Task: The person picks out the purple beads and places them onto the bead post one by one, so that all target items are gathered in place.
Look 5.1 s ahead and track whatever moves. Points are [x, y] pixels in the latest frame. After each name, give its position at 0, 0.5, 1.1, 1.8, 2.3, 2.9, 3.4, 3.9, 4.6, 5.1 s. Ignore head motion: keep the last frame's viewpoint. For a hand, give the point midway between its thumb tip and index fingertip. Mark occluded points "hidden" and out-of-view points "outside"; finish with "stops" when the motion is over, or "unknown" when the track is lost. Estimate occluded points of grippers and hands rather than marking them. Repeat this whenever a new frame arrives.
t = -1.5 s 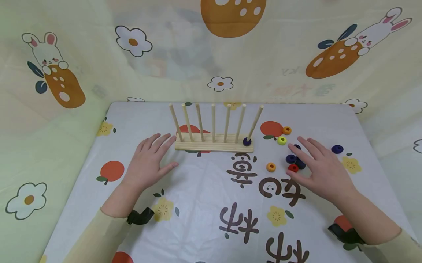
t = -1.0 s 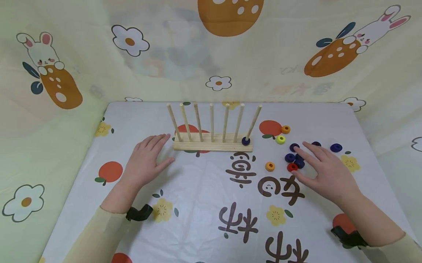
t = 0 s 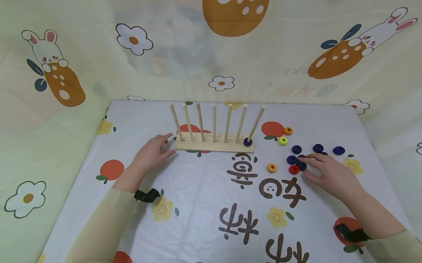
purple bead: [302, 166] [302, 166] [302, 166] [301, 166] [302, 167] [305, 164] [298, 158] [287, 149] [278, 135] [276, 125]
right hand: [306, 166] [304, 167] [305, 166] [305, 166] [305, 168] [309, 165] [300, 159] [292, 151] [283, 137] [280, 126]

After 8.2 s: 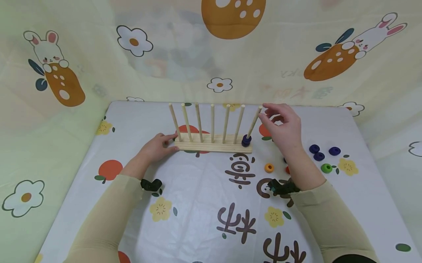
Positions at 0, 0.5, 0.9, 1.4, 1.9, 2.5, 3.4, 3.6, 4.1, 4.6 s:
purple bead: [286, 160] [286, 160] [286, 160] [286, 160] [286, 160] [286, 160] [287, 158] [287, 158] [287, 154] [284, 148]
right hand: [266, 110] [268, 114] [273, 123] [282, 139] [296, 151] [295, 159] [293, 159] [293, 159] [294, 156] [290, 151]

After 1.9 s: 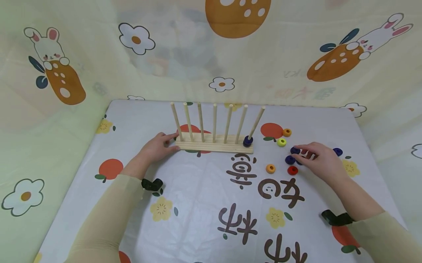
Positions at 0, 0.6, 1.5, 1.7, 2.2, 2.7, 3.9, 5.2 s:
purple bead: [290, 160] [290, 160] [290, 159] [290, 159] [291, 155] [287, 149] [281, 134] [274, 108]
right hand: [298, 152] [297, 160] [295, 160] [295, 160] [296, 157] [292, 152] [285, 136] [278, 108]

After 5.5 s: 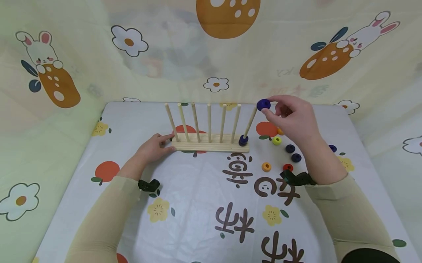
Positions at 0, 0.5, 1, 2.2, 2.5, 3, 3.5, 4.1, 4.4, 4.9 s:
purple bead: [264, 105] [260, 105] [258, 106] [245, 135] stops
right hand: [270, 105] [266, 106] [263, 107] [262, 109] [262, 109] [267, 112] [275, 121] [288, 141] [297, 150] [301, 158]

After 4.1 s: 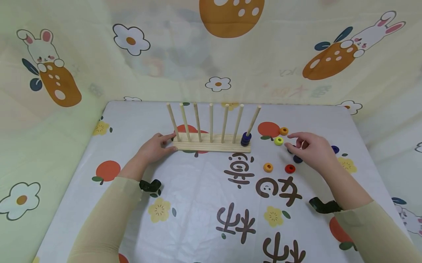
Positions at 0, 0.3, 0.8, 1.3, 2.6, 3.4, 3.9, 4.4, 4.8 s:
purple bead: [298, 159] [298, 159] [298, 159] [298, 159] [297, 151] [285, 142] [280, 135] [276, 129] [273, 123]
right hand: [291, 142] [299, 151] [304, 158] [302, 159] [300, 153] [290, 143] [286, 137] [281, 130] [279, 124]

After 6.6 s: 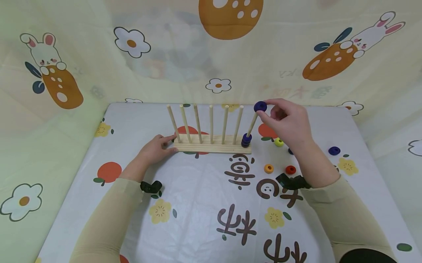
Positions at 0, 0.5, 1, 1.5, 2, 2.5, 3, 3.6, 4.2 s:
purple bead: [260, 107] [259, 108] [259, 110] [248, 134] stops

